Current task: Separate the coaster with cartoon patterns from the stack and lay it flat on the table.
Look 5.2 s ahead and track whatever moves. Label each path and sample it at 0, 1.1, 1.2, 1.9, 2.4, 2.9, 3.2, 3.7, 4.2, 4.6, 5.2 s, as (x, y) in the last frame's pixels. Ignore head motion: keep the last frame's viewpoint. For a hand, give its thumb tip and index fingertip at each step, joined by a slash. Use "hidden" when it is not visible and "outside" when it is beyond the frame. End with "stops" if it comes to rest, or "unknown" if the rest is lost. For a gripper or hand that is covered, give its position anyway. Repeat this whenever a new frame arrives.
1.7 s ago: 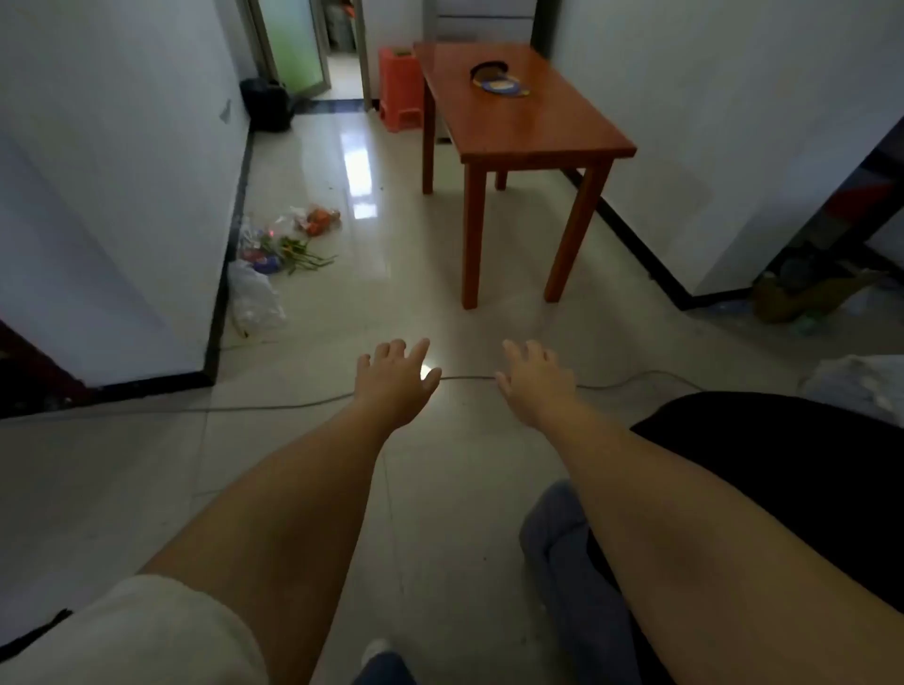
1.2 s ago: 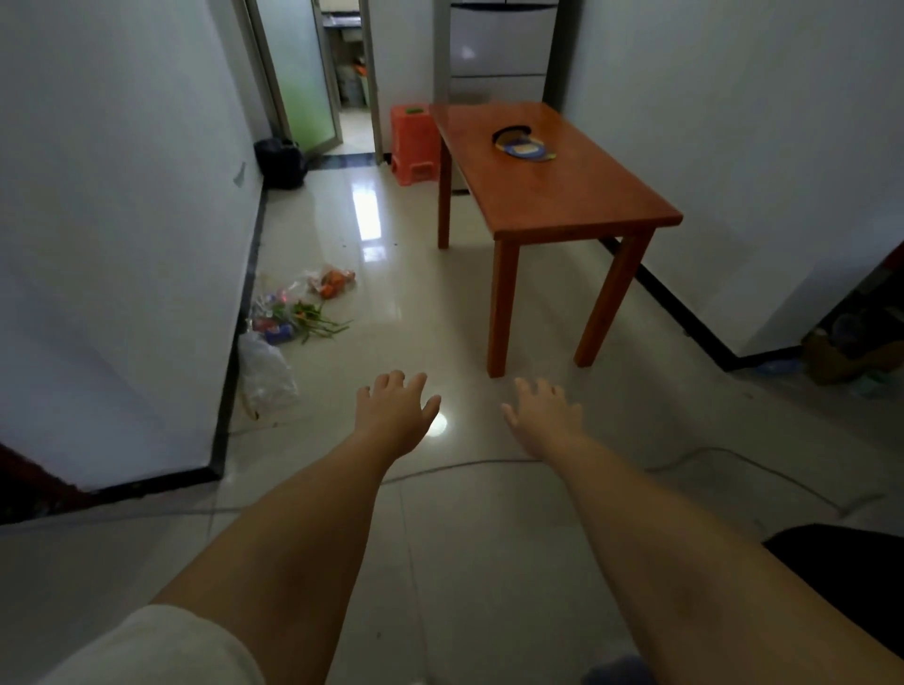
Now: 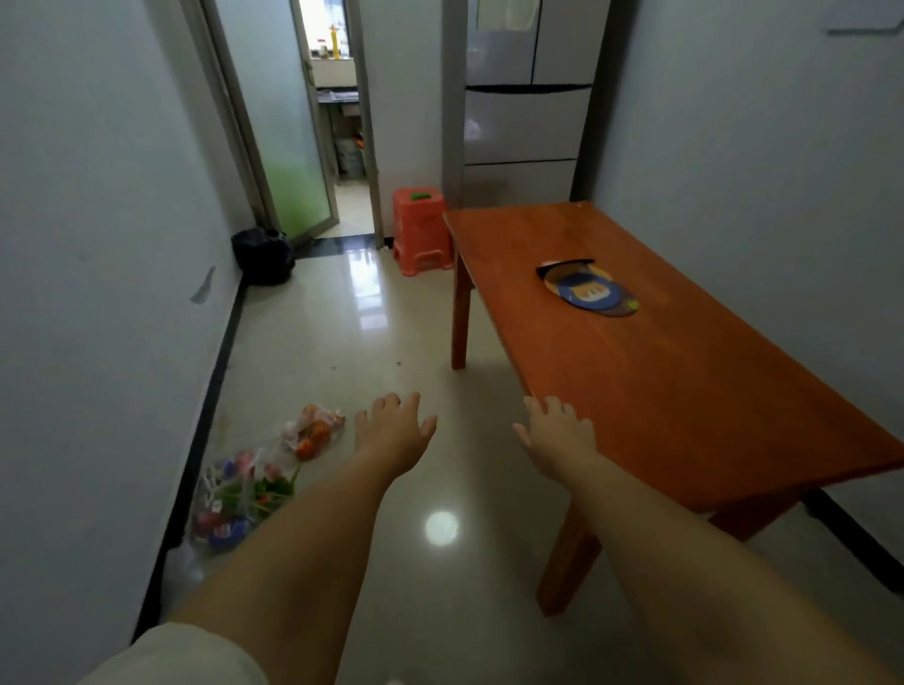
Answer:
purple coaster with pink bear and balloon: (564, 266) (564, 266) (564, 266) (564, 260) (565, 246) (540, 223) (510, 225) (497, 230) stops
left hand: (431, 415)/(413, 393) (535, 254)/(529, 250) (536, 250)/(531, 246) (542, 263)/(543, 268) (540, 245)/(539, 240) (520, 223)/(516, 217) (493, 225)/(490, 216) (486, 227)/(482, 219) (488, 235)/(487, 235) (518, 226)/(522, 227) (573, 268)/(578, 271)
right hand: (516, 422)/(528, 398) (589, 273)/(604, 271) (591, 270)/(607, 267) (598, 263)/(598, 258) (595, 253)/(594, 256) (568, 235)/(565, 233) (530, 241)/(526, 235) (512, 247)/(511, 248) (510, 249)/(505, 250) (544, 248)/(543, 255) (607, 295)/(606, 300)

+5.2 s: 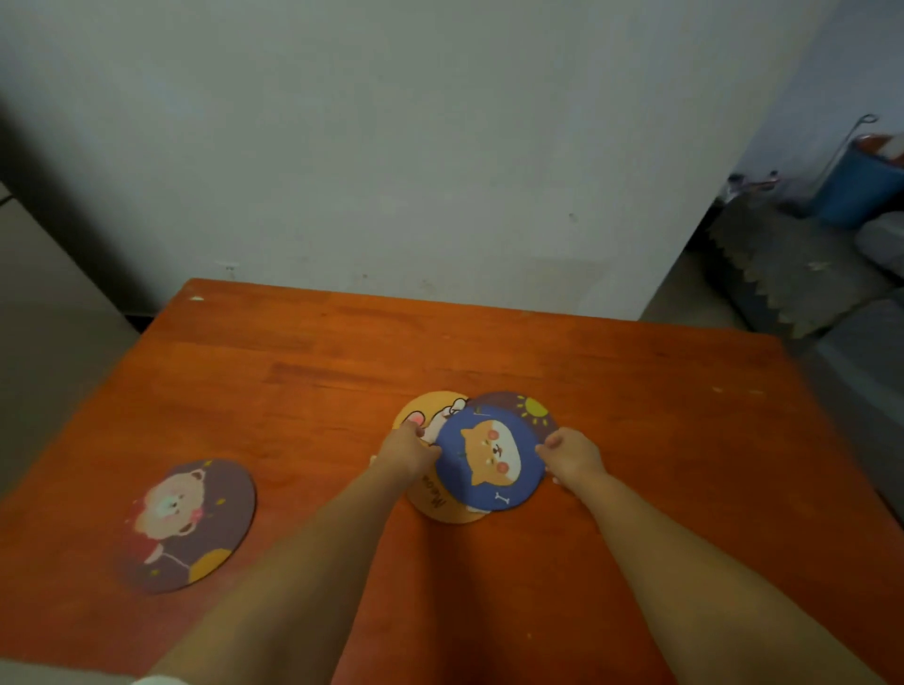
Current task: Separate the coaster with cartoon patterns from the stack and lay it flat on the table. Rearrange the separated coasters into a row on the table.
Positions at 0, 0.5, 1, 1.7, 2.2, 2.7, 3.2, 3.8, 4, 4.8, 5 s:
blue coaster with shiba dog: (489, 456) (490, 458) (551, 477) (657, 589) (671, 586) stops
orange Meow coaster with cats: (446, 477) (446, 477) (446, 477) (446, 477) (446, 477) (452, 466) (460, 469) (790, 545) outside outside (902, 410)
left hand: (437, 448)/(420, 433) (432, 462)/(432, 469) (492, 465)/(487, 467) (593, 572)/(596, 581) (581, 549)/(572, 549) (413, 480)/(399, 480) (413, 461)/(412, 462) (733, 512)/(744, 525) (883, 575)/outside outside (863, 412)/(886, 417)
right hand: (540, 445)/(546, 452) (544, 448)/(545, 453) (610, 468)/(609, 466) (720, 577)/(716, 577) (716, 558)/(721, 558) (559, 462)/(559, 460) (505, 445)/(503, 446) (879, 558)/(869, 550) outside outside outside

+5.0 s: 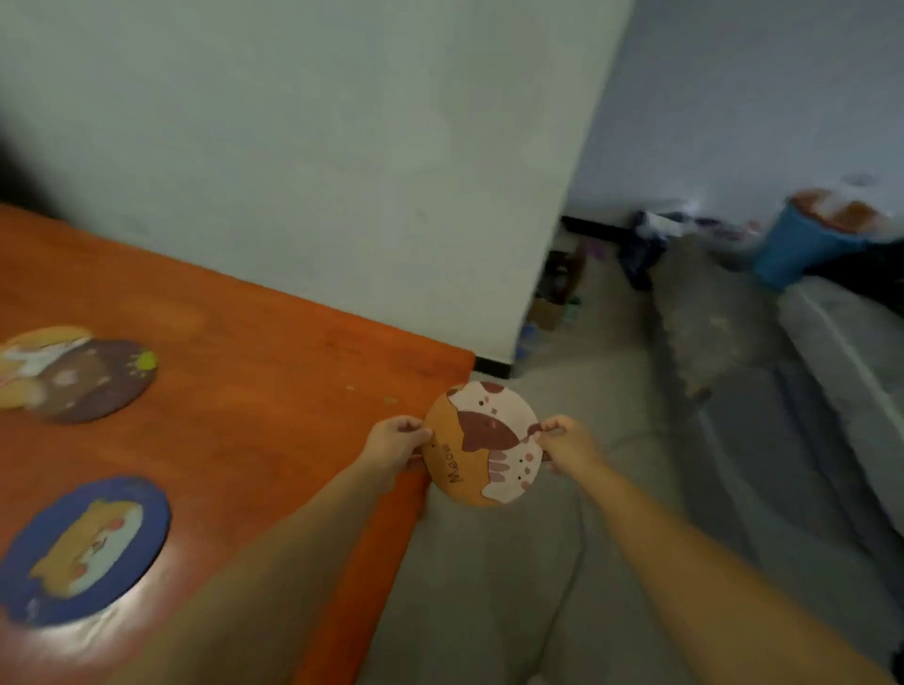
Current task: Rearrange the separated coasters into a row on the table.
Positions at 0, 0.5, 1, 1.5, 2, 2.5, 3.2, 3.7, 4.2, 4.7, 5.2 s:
orange Meow coaster with cats: (482, 442) (358, 473) stops
purple coaster with brown bear and sun: (93, 380) (93, 380) (93, 380) (93, 380) (93, 380) (93, 380) (113, 389) (121, 401) (281, 395) (288, 411) (359, 448)
left hand: (429, 432)/(427, 439) (305, 503)/(304, 504) (290, 476)/(274, 478) (331, 303)/(334, 300) (334, 256)/(341, 248) (218, 297)/(224, 285) (141, 388)/(157, 372) (141, 388)/(148, 396) (307, 368)/(309, 362) (293, 368)/(287, 392) (97, 378)/(83, 401)
right hand: (535, 434)/(535, 437) (393, 428)/(390, 429) (371, 411)/(374, 401) (408, 265)/(407, 267) (377, 212)/(372, 216) (241, 229)/(245, 232) (56, 352)/(50, 366) (62, 354)/(66, 347) (228, 341)/(228, 325) (223, 348)/(216, 350) (21, 332)/(22, 341)

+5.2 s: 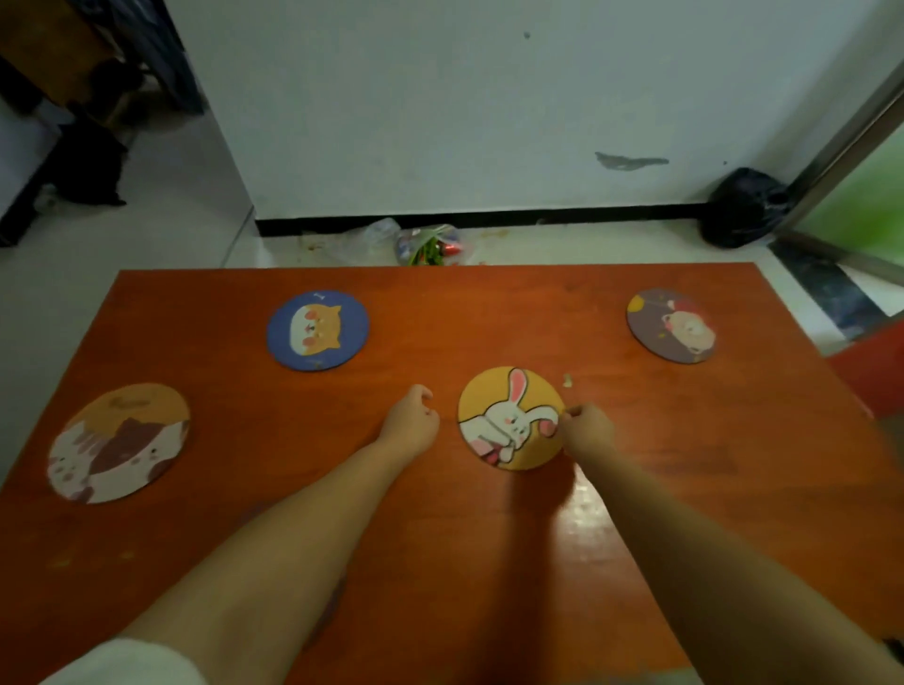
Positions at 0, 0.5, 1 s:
yellow coaster with white rabbit: (513, 418) (510, 427) (622, 443)
left hand: (428, 410)/(429, 395) (458, 402)/(463, 402) (571, 417)/(573, 418)
right hand: (559, 419)/(563, 422) (554, 415)/(572, 415) (659, 410)/(665, 419)

